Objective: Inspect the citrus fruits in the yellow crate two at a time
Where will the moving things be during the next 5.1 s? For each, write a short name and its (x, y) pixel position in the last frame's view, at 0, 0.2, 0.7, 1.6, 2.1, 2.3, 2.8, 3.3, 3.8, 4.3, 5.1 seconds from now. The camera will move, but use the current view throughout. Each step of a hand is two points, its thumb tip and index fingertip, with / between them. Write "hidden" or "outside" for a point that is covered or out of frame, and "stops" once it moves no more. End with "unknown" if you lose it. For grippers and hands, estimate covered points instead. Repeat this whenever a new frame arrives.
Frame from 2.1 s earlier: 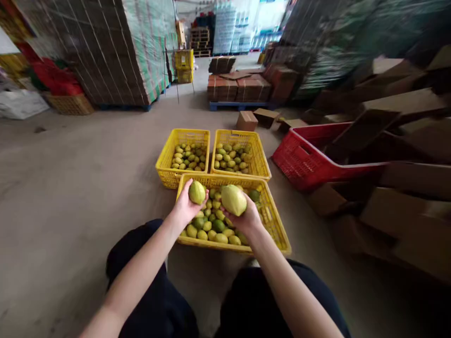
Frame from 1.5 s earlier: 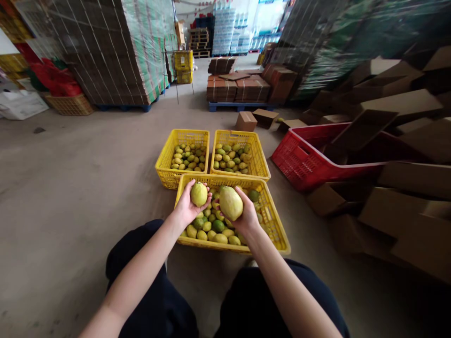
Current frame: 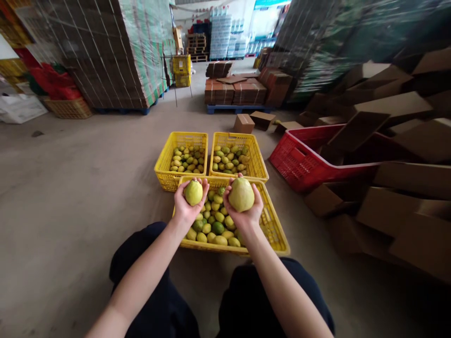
small yellow lemon: (193, 192) (195, 191) (199, 193) (203, 188) (208, 184) (208, 184) (202, 185) (204, 185) (206, 186) (200, 188) (207, 216)
large pale yellow lemon: (241, 194) (230, 194) (224, 196) (228, 191) (236, 182) (234, 183) (235, 188) (230, 189) (234, 186) (234, 190) (252, 195)
left hand: (189, 182)/(192, 177) (190, 181)/(192, 175) (194, 184)/(197, 179) (197, 184)/(206, 179) (217, 190)/(207, 176) (218, 191)/(207, 176) (196, 177)/(207, 170) (197, 180)/(207, 174) (219, 195)/(210, 176) (196, 174)/(205, 174) (210, 207)/(214, 211)
right hand: (250, 184)/(241, 175) (238, 183)/(233, 176) (232, 185)/(227, 178) (234, 185)/(228, 183) (228, 188)/(238, 175) (224, 191)/(243, 176) (243, 179)/(231, 173) (234, 180)/(226, 181) (223, 194)/(235, 177) (241, 183)/(231, 177) (261, 184)/(251, 178)

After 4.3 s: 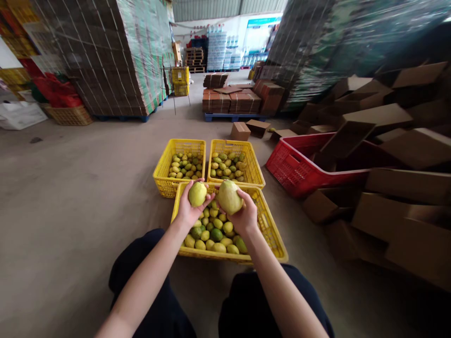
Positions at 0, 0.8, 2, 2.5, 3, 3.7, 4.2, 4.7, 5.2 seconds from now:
small yellow lemon: (197, 194) (204, 222) hidden hidden hidden hidden hidden hidden hidden
large pale yellow lemon: (230, 196) (247, 202) hidden hidden hidden hidden hidden hidden hidden
green citrus fruit: (216, 235) (216, 235) (216, 235) (216, 235) (205, 225) (184, 206) (181, 210) (186, 209) (190, 195)
large mottled yellow citrus fruit: (256, 237) (256, 237) (256, 237) (256, 237) (256, 237) (256, 237) (256, 237) (254, 234) (230, 197)
left hand: (194, 181)/(202, 181) (207, 213)/(211, 217) (164, 226)/(164, 219) (170, 231)/(168, 224) (176, 226)/(175, 220) (182, 203)/(192, 203) (177, 203)/(186, 205) (182, 202)/(190, 205) (187, 193)/(195, 192)
right hand: (237, 189)/(227, 183) (255, 191)/(247, 184) unknown

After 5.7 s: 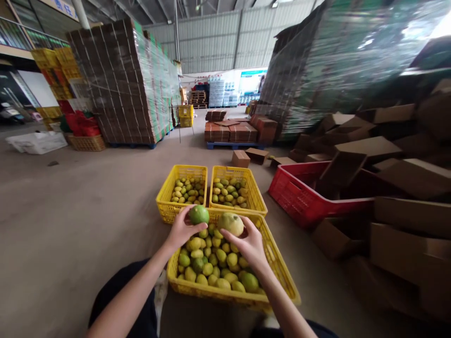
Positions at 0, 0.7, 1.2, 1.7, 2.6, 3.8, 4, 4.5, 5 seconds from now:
green citrus fruit: (199, 215) (194, 208) (196, 216) (207, 226) (208, 228) (204, 221) (200, 223) (191, 222) (190, 222)
large mottled yellow citrus fruit: (230, 224) (221, 219) (221, 224) (228, 235) (231, 236) (230, 230) (231, 235) (229, 236) (227, 237)
left hand: (207, 223)/(199, 206) (197, 216)/(195, 202) (190, 203)/(204, 216) (204, 211)/(212, 227) (204, 214)/(214, 230) (201, 212)/(208, 215) (196, 212)/(205, 219) (188, 211)/(193, 215) (185, 214)/(191, 214)
right hand: (221, 226)/(229, 216) (210, 226)/(221, 212) (223, 215)/(218, 219) (228, 221)/(224, 222) (231, 222)/(225, 222) (234, 212)/(232, 217) (234, 221)/(231, 223) unknown

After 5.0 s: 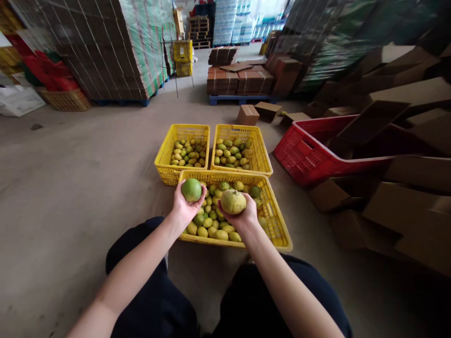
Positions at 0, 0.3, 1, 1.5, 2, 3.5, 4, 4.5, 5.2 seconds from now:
green citrus fruit: (192, 190) (194, 190) (194, 191) (194, 189) (201, 194) (197, 196) (198, 197) stops
large mottled yellow citrus fruit: (233, 202) (229, 202) (227, 199) (226, 197) (228, 200) (228, 201) stops
left hand: (186, 181)/(193, 180) (186, 179)/(192, 181) (189, 182)/(196, 181) (190, 177)/(198, 181) (197, 182)/(204, 185) (190, 187)/(199, 186) (192, 188)/(201, 187) (195, 189)/(202, 187) (196, 182)/(207, 191)
right hand: (238, 192)/(236, 191) (235, 190)/(232, 191) (234, 189)/(229, 189) (230, 185)/(224, 188) (232, 186)/(229, 188) (233, 192)/(229, 191) (235, 194)/(230, 192) (234, 193)/(230, 192) (233, 190)/(224, 192)

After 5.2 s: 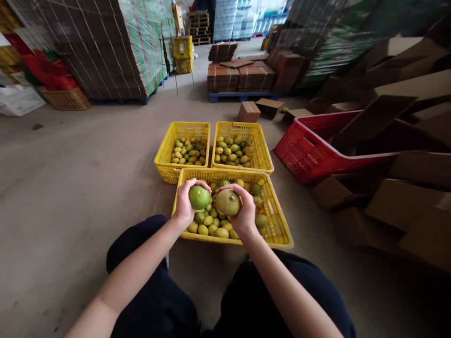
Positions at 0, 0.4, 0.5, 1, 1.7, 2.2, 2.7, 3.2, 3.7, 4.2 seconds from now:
green citrus fruit: (199, 197) (199, 198) (198, 198) (200, 201) (200, 188) (201, 187) (202, 186) (208, 180) (209, 181) (208, 176)
large mottled yellow citrus fruit: (228, 202) (227, 203) (228, 204) (228, 204) (222, 192) (225, 191) (225, 191) (233, 180) stops
left hand: (195, 180)/(207, 189) (194, 181)/(204, 190) (192, 182)/(203, 190) (194, 183)/(201, 192) (194, 181)/(200, 178) (196, 178)/(205, 180) (197, 179)/(205, 180) (218, 190)/(207, 170) (220, 194)/(211, 172) (207, 179)/(202, 170)
right hand: (234, 187)/(224, 190) (233, 188)/(225, 192) (234, 188)/(226, 192) (234, 189)/(225, 193) (229, 187)/(224, 180) (231, 181)/(218, 183) (230, 181)/(223, 185) (223, 187)/(238, 172) (223, 188)/(237, 171) (232, 189)/(240, 174)

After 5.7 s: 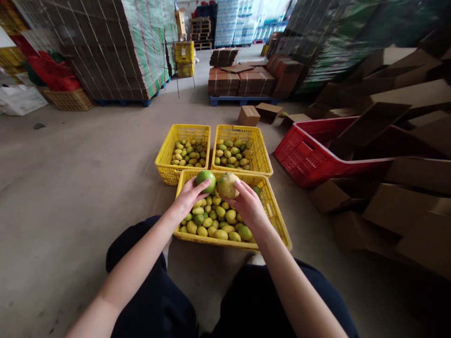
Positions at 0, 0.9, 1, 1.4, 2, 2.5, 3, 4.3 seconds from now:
large mottled yellow citrus fruit: (228, 186) (229, 188) (230, 189) (227, 191) (226, 191) (226, 193) (227, 192) (237, 188)
left hand: (211, 180)/(209, 177) (203, 173)/(206, 175) (202, 173)/(206, 175) (200, 175)/(208, 179) (203, 174)/(206, 178) (206, 176)/(207, 180) (205, 177)/(207, 179) (219, 195)/(210, 174)
right hand: (233, 182)/(229, 180) (236, 179)/(229, 181) (237, 179)/(228, 182) (233, 180)/(225, 183) (229, 194)/(224, 185) (231, 195)/(228, 186) (229, 190)/(227, 185) (225, 197)/(248, 183)

